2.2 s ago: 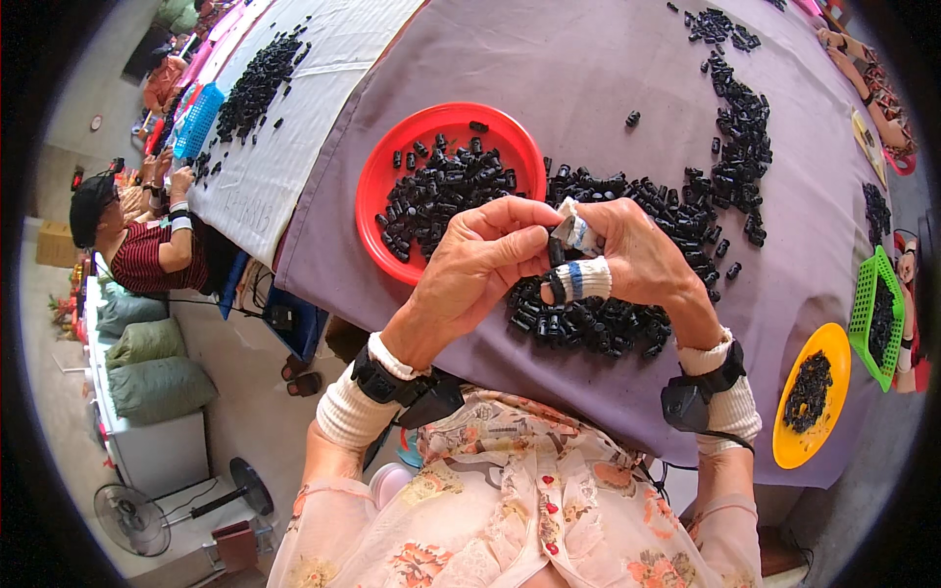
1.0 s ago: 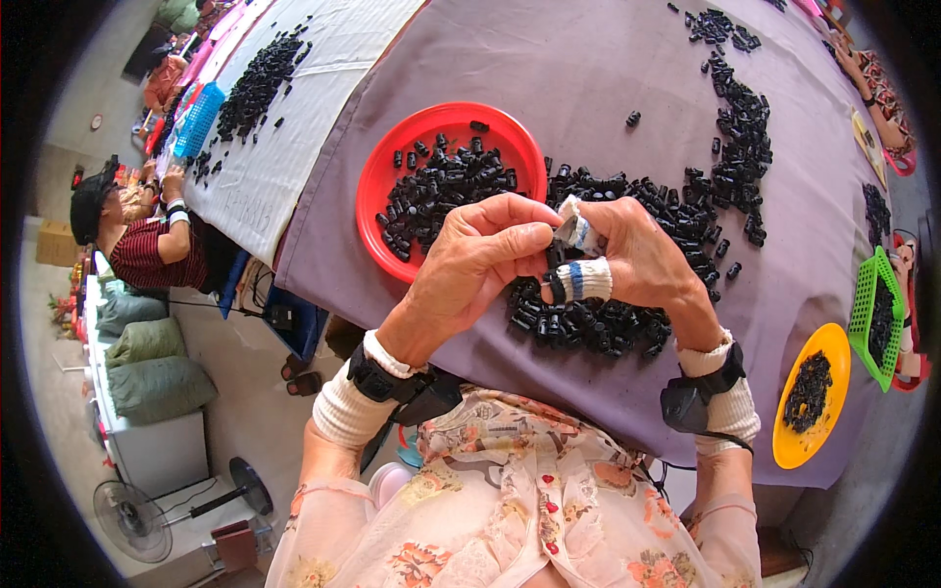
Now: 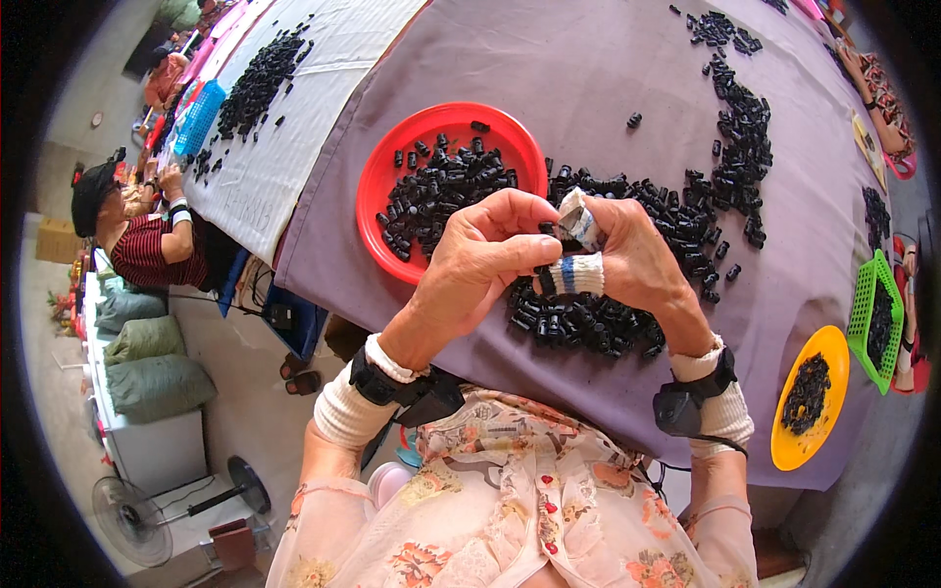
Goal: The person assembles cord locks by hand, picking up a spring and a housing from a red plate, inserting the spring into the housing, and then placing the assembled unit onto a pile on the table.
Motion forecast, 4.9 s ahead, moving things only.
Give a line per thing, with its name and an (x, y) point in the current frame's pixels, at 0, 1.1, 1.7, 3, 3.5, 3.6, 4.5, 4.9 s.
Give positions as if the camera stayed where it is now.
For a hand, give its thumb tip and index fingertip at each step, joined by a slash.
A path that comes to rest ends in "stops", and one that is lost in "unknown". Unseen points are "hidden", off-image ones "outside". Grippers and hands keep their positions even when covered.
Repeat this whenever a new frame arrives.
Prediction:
left hand: (546, 236)/(553, 214) (437, 195)/(450, 186) (544, 245)/(537, 234) (489, 194)/(511, 179) (491, 196)/(505, 183) (493, 198)/(505, 185) (499, 198)/(513, 187) (507, 202)/(526, 187)
right hand: (545, 277)/(569, 246) (577, 225)/(598, 224) (590, 226)/(601, 231) (521, 257)/(547, 235) (522, 234)/(542, 215) (523, 232)/(541, 213) (534, 234)/(553, 226) (529, 244)/(544, 230)

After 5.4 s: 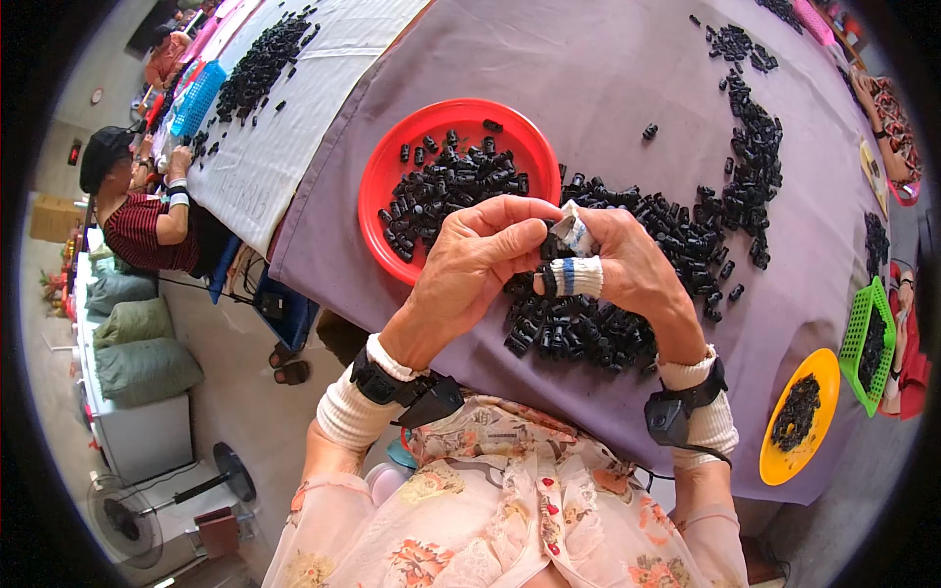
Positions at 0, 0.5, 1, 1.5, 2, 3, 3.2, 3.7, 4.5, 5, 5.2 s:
black cord lock housing: (550, 247) (552, 250) (554, 256) (565, 251) (561, 261) (561, 263) (560, 266) stops
left hand: (534, 222)/(554, 211) (539, 225)/(559, 216) (544, 228)/(559, 223) (548, 231)/(567, 224) (544, 238)/(565, 226) (546, 238)/(564, 228) stops
right hand: (539, 279)/(559, 250) (537, 282)/(553, 252) (540, 281)/(558, 260) (550, 288)/(575, 269) stops

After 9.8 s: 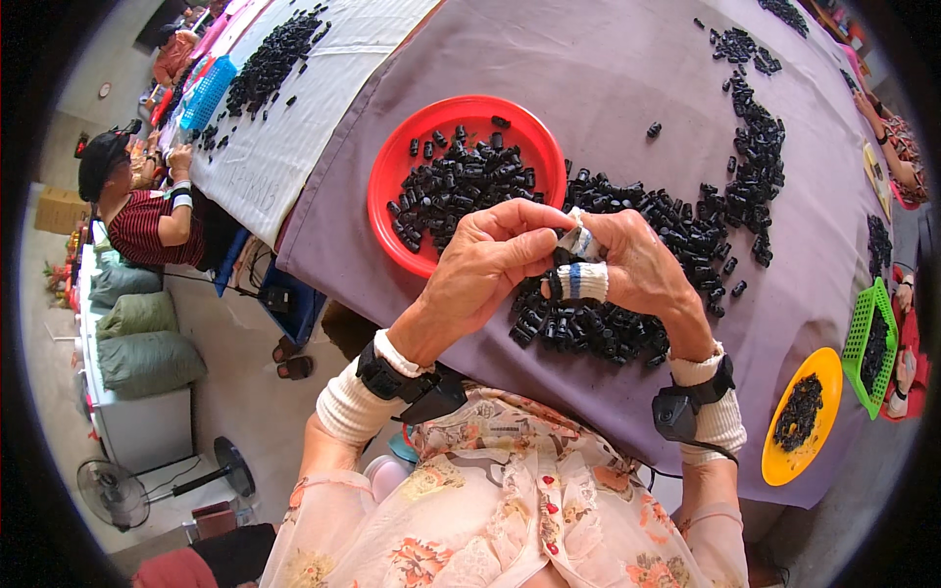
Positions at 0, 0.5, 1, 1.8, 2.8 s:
right hand: (550, 283)/(576, 253) (547, 283)/(573, 254) (547, 283)/(575, 252) (547, 280)/(559, 257) (604, 280)/(618, 286)

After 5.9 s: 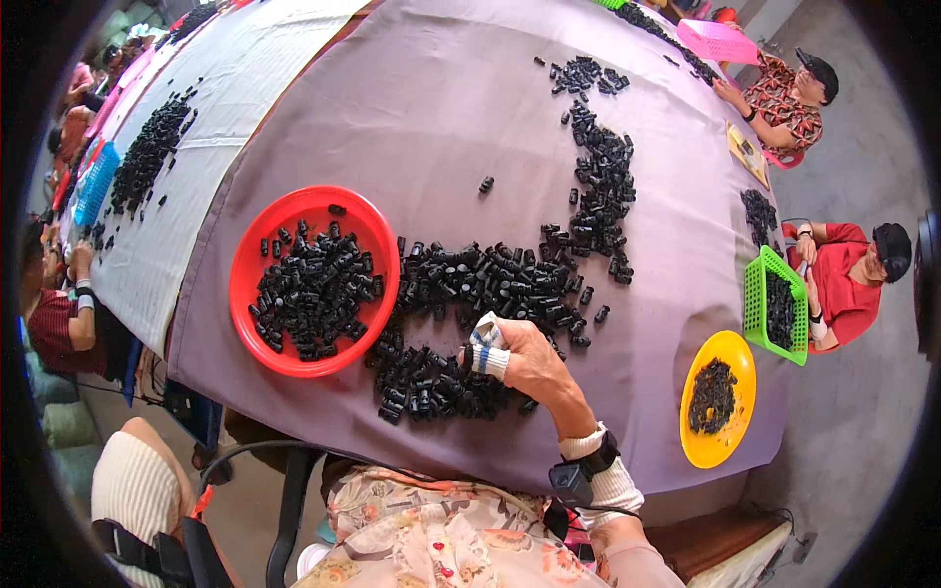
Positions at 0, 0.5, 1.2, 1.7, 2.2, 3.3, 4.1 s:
red plastic plate: (313, 281) (313, 281) (313, 281) (314, 284) (294, 261) stops
pile of black cord lock parts: (470, 316) (470, 316) (470, 316) (470, 316) (470, 316) (478, 327) (494, 322)
right hand: (458, 355)/(479, 356) (460, 355)/(479, 356) (489, 341)/(487, 344) (499, 335)/(497, 338) (529, 322)/(528, 330) (566, 320)/(561, 329) (565, 320)/(562, 329)

